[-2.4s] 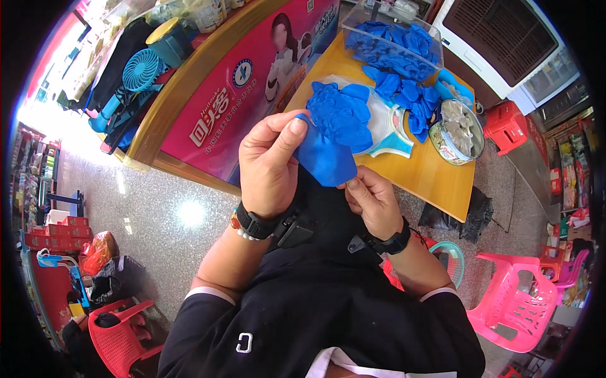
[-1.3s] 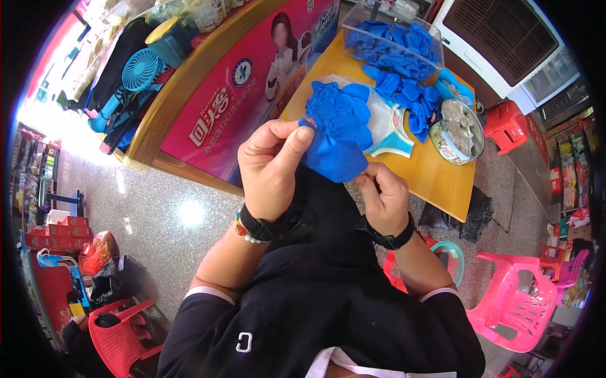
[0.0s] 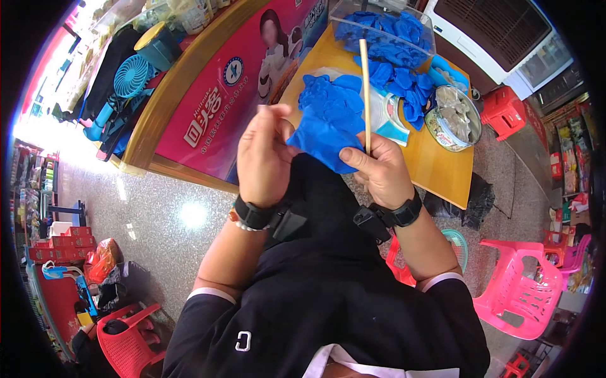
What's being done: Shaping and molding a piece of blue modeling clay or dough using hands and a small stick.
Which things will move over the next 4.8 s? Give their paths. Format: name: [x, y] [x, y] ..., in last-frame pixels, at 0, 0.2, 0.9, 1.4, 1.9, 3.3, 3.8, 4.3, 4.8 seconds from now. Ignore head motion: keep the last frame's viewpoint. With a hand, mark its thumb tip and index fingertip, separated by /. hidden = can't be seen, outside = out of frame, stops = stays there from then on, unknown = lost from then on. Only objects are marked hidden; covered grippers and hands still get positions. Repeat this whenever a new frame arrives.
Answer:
blue fabric piece: [324, 142] [327, 136] [333, 156] [337, 152] [332, 151] [414, 114] stops
thin wooden stick: [365, 96] [369, 97] [376, 95] [385, 97] [392, 96] [442, 90] [403, 113] [404, 118] [406, 134]
left hand: [263, 109]/[290, 110] [305, 128]/[316, 128] [323, 143]/[327, 139] [326, 144]/[333, 141] [327, 146]/[330, 145] [328, 144]/[328, 130] [339, 131]/[336, 121] [335, 126]/[333, 125] [339, 127]/[337, 128]
right hand: [346, 152]/[346, 153] [344, 149]/[346, 144] [341, 147]/[345, 146] [345, 151]/[348, 146] [348, 152]/[348, 148] [421, 104]/[421, 104] [405, 143]/[408, 124] [392, 149]/[402, 127] [390, 144]/[403, 126]

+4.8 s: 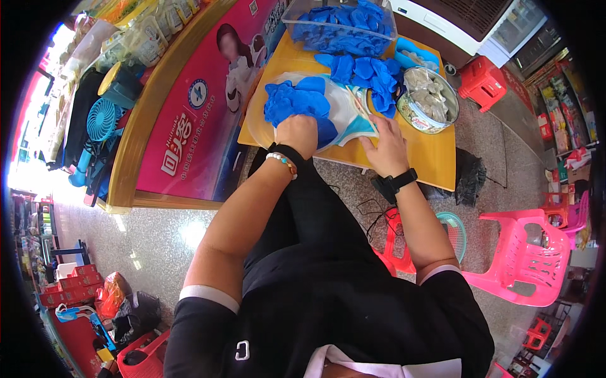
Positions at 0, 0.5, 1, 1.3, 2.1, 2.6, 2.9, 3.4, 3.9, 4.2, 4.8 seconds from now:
blue fabric piece: hidden [298, 115] [281, 140] [291, 141] [301, 168] [308, 165] [297, 156] [300, 163] [319, 168] [312, 167] [292, 175]
left hand: [310, 130]/[308, 131] [294, 116]/[294, 113] [271, 143]/[288, 126] [280, 169]/[292, 159] [297, 181]/[298, 166] [301, 183]/[309, 175] [285, 172]/[291, 176] [288, 176]/[285, 182] [291, 180]/[300, 169] [292, 174]/[298, 164] [292, 160]/[287, 151]
right hand: [363, 139]/[373, 118] [359, 138]/[364, 119] [312, 139]/[301, 129] [309, 154]/[317, 155] [314, 162]/[330, 173] [318, 156]/[329, 167] [312, 163]/[326, 174] [307, 174]/[305, 172] [317, 162]/[310, 160] [310, 169]/[304, 161] [305, 168]/[315, 175]

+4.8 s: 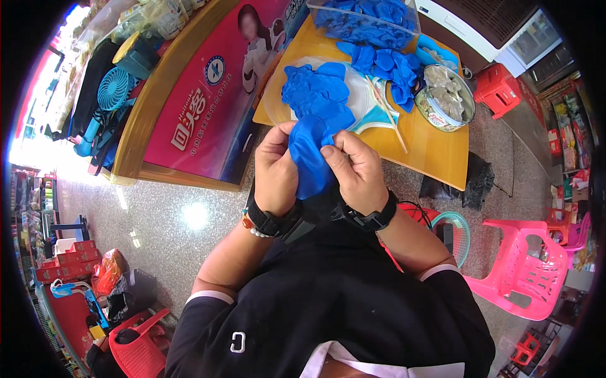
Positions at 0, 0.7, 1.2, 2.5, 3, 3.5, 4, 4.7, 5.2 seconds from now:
blue fabric piece: [311, 155] [305, 142] [303, 149] [328, 158] [325, 140] [332, 162] [332, 154] [324, 161] [313, 170]
left hand: [312, 140]/[307, 130] [311, 135]/[302, 126] [313, 140]/[309, 133] [312, 141]/[326, 137] [317, 140]/[325, 143] [305, 139]/[315, 134] [327, 160]/[324, 153] [317, 166]/[320, 156] [302, 130]/[302, 123]
right hand: [325, 148]/[333, 157] [313, 165]/[320, 165] [312, 174]/[318, 171] [328, 136]/[333, 136] [331, 136]/[333, 130] [333, 141]/[331, 138] [336, 132]/[337, 132] [338, 134]/[339, 133] [332, 143]/[333, 145]

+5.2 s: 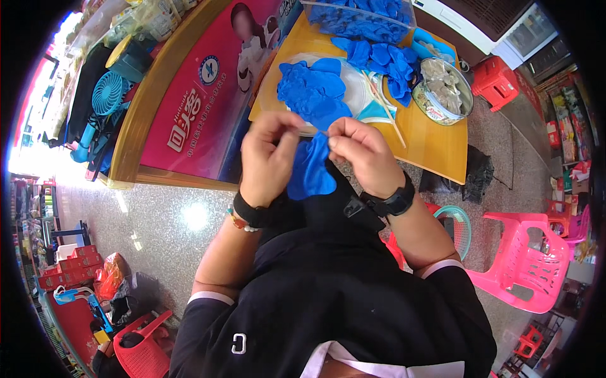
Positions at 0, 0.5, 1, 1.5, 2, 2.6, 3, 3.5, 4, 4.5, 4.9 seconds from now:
blue fabric piece: [311, 168] [321, 126] [319, 134] [303, 136] [305, 131] [312, 135] [307, 143] [301, 148] [297, 137] [310, 141] [326, 148]
left hand: [299, 128]/[299, 120] [326, 146]/[316, 129] [314, 133]/[310, 130] [303, 131]/[298, 124] [299, 136]/[286, 133] [305, 136]/[294, 136] [306, 139]/[300, 133] [304, 138]/[308, 128] [294, 136]/[292, 127] [311, 140]/[313, 128] [311, 134]/[328, 139]
right hand: [330, 140]/[331, 142] [330, 132]/[329, 134] [328, 138]/[321, 140] [306, 165]/[312, 161] [317, 145]/[318, 142] [314, 149]/[317, 145] [321, 143]/[327, 140] [312, 159]/[320, 157] [311, 160]/[317, 152] [326, 144]/[334, 146] [332, 133]/[336, 136]

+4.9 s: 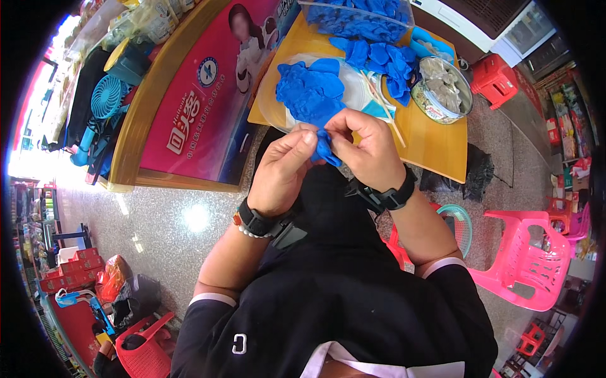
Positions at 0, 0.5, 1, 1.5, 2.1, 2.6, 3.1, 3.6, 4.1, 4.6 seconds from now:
blue fabric piece: [325, 148] [321, 134] [314, 148] [334, 146] [317, 137] [311, 142] [302, 149] [299, 147] [296, 139] [271, 134]
left hand: [310, 135]/[327, 139] [304, 136]/[318, 131] [286, 118]/[313, 112] [324, 148]/[329, 143] [322, 149]/[318, 126] [303, 140]/[307, 128] [292, 147]/[282, 154] [303, 141]/[279, 150] [285, 136]/[267, 142] [267, 118]/[250, 108]
right hand: [330, 134]/[335, 136] [328, 134]/[336, 128] [325, 142]/[328, 135] [342, 127]/[342, 124] [338, 132]/[343, 128] [335, 141]/[339, 137] [318, 143]/[324, 142] [316, 153]/[327, 151] [320, 152]/[331, 149] [307, 166]/[319, 160]

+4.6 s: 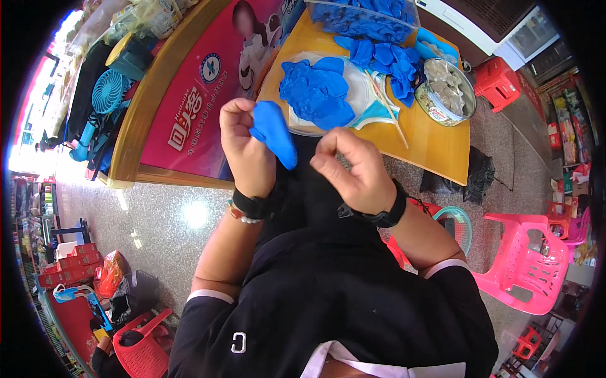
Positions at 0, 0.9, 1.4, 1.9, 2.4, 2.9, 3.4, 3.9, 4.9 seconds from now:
thin wooden stick: [389, 112] [389, 112] [389, 112] [389, 112] [389, 112] [388, 105] [395, 99] [315, 138] [310, 135]
blue fabric piece: [274, 132] [307, 152] [320, 161] [288, 135] [289, 130] [278, 122] [266, 112] [266, 104] [282, 121]
left hand: [270, 117]/[253, 106] [300, 124]/[297, 122] [338, 157]/[338, 136] [307, 132]/[306, 133] [275, 122]/[277, 114] [276, 120]/[275, 118] [266, 113]/[263, 104] [262, 104]/[257, 94] [272, 123]/[275, 133]
right hand: [310, 166]/[323, 160] [321, 147]/[330, 152] [316, 131]/[319, 134] [328, 132]/[324, 129] [322, 148]/[334, 154] [383, 113]/[388, 112] [406, 128]/[406, 130] [362, 171]/[356, 160] [340, 170]/[325, 163]

